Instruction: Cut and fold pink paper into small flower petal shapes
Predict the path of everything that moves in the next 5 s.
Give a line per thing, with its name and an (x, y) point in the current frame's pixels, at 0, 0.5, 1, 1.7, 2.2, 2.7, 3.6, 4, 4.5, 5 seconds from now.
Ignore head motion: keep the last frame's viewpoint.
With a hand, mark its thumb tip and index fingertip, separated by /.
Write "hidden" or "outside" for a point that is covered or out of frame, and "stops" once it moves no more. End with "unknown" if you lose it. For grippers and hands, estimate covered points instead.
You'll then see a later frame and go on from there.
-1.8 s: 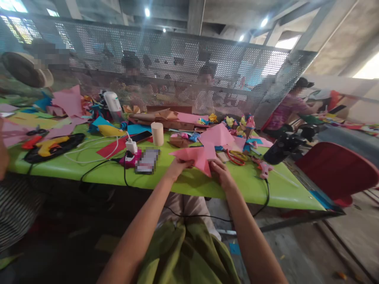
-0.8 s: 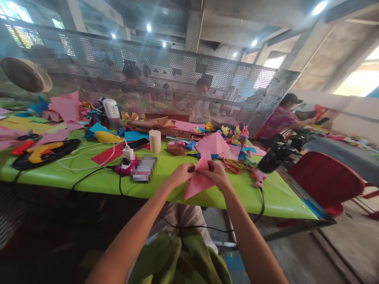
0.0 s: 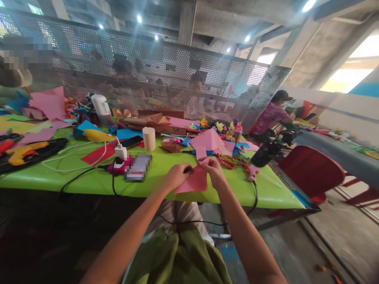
folded pink paper sheet: (195, 181) (195, 181) (198, 178) (197, 178) (195, 165) (196, 148) (195, 146) (193, 142) (194, 143) (194, 145)
left hand: (193, 172)/(193, 174) (195, 168)/(195, 174) (195, 170)/(191, 177) (192, 173)/(188, 179) (187, 164)/(184, 171) (193, 150)/(190, 155) (187, 150)/(186, 154) stops
right hand: (197, 162)/(200, 163) (196, 162)/(199, 163) (203, 155)/(201, 161) (196, 165)/(198, 166) (196, 163)/(198, 165) (198, 141)/(201, 146) (203, 141)/(203, 142) (199, 144)/(200, 146) (199, 146)/(201, 145) (197, 146)/(199, 148)

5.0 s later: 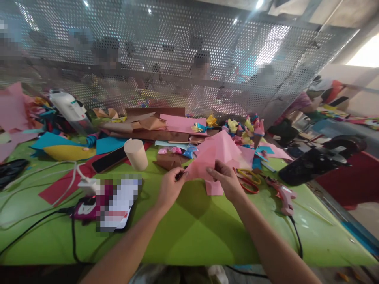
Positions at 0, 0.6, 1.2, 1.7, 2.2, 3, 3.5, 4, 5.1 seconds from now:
folded pink paper sheet: (201, 166) (202, 176) (204, 180) (204, 180) (205, 177) (203, 175) (209, 172) (208, 169) (212, 171)
left hand: (188, 172)/(188, 175) (190, 174)/(193, 174) (189, 176)/(192, 177) (188, 175)/(191, 177) (192, 177)/(197, 170) (188, 176)/(187, 177) (195, 176)/(198, 172) (193, 176)/(196, 168) (197, 181)/(204, 178)
right hand: (206, 169)/(208, 169) (199, 176)/(196, 177) (197, 178)/(197, 178) (197, 179)/(196, 182) (195, 179)/(195, 177) (194, 181)/(198, 189) (198, 175)/(200, 175) (195, 180)/(194, 187) (196, 177)/(199, 185)

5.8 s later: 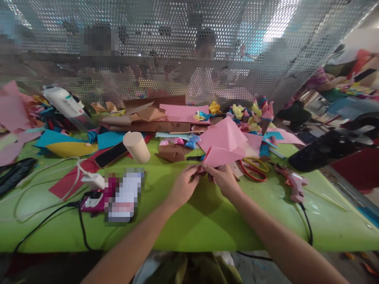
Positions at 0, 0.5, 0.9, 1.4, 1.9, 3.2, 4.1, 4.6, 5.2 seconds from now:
folded pink paper sheet: (219, 158) (219, 158) (218, 158) (205, 154) (204, 151) (210, 167) (205, 173) (202, 172) (201, 169)
left hand: (200, 175)/(207, 167) (201, 173)/(207, 167) (200, 173)/(207, 167) (184, 162)/(189, 162) (184, 160)/(188, 162) (180, 171)/(190, 165) (184, 171)/(196, 167) stops
right hand: (200, 164)/(207, 176) (202, 164)/(206, 173) (201, 164)/(208, 175) (201, 165)/(201, 161) (211, 157)/(222, 146) (221, 162)/(213, 156) (209, 168)/(205, 165) (208, 167)/(210, 169) (208, 165)/(210, 167)

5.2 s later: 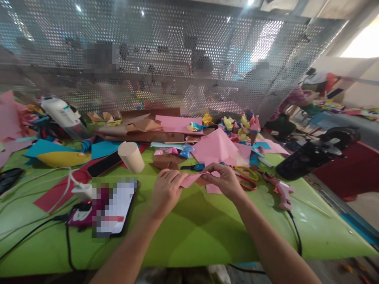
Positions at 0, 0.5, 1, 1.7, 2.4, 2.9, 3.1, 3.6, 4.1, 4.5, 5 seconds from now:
folded pink paper sheet: (194, 179) (194, 180) (196, 182) (199, 191) (200, 191) (201, 191) (201, 191) (198, 186) stops
left hand: (178, 180)/(189, 176) (178, 179)/(189, 175) (182, 177)/(184, 175) (186, 178)/(189, 177) (186, 178)/(192, 178) (191, 179)/(191, 178) (188, 176)/(188, 178) (189, 180)/(193, 178) (186, 178)/(190, 177) stops
right hand: (201, 175)/(203, 176) (201, 173)/(202, 176) (200, 175)/(202, 178) (195, 179)/(193, 177) (194, 179)/(196, 179) (195, 180)/(196, 179) (194, 180)/(194, 178) (196, 181)/(195, 181) (198, 176)/(196, 176) (196, 177)/(196, 177) (197, 177)/(199, 177)

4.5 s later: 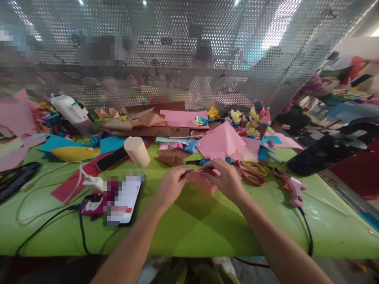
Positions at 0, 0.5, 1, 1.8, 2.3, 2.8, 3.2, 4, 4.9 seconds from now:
folded pink paper sheet: (202, 181) (203, 182) (204, 180) (198, 155) (203, 156) (205, 162) (204, 162) (204, 159) (202, 176)
left hand: (191, 173)/(196, 172) (190, 174)/(196, 173) (191, 174)/(197, 172) (183, 162)/(184, 165) (193, 168)/(191, 165) (190, 167)/(196, 168) (193, 169)/(195, 177) (195, 169)/(197, 173) (193, 181)/(194, 187)
right hand: (202, 171)/(201, 171) (203, 172)/(204, 172) (203, 170)/(204, 173) (215, 161)/(217, 153) (200, 169)/(199, 168) (199, 172)/(199, 173) (198, 171)/(197, 174) (197, 171)/(198, 172) (200, 172)/(198, 165)

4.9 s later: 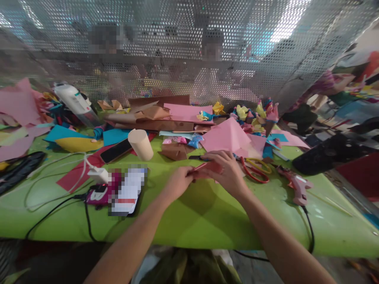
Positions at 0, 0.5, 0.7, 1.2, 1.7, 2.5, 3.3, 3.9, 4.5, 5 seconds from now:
folded pink paper sheet: (206, 170) (209, 176) (209, 176) (204, 149) (209, 155) (207, 152) (212, 152) (212, 152) (202, 155) (204, 157)
left hand: (197, 175)/(197, 181) (202, 173)/(204, 180) (200, 172)/(204, 177) (190, 157)/(192, 159) (197, 163)/(200, 164) (198, 163)/(198, 167) (201, 166)/(201, 171) (201, 166)/(201, 171) (193, 158)/(195, 163) (196, 161)/(198, 165)
right hand: (204, 167)/(203, 160) (205, 167)/(207, 168) (205, 167)/(206, 169) (215, 160)/(213, 160) (204, 166)/(203, 165) (206, 162)/(206, 165) (208, 160)/(213, 166) (206, 161)/(210, 168) (200, 169)/(199, 172) (200, 170)/(204, 173)

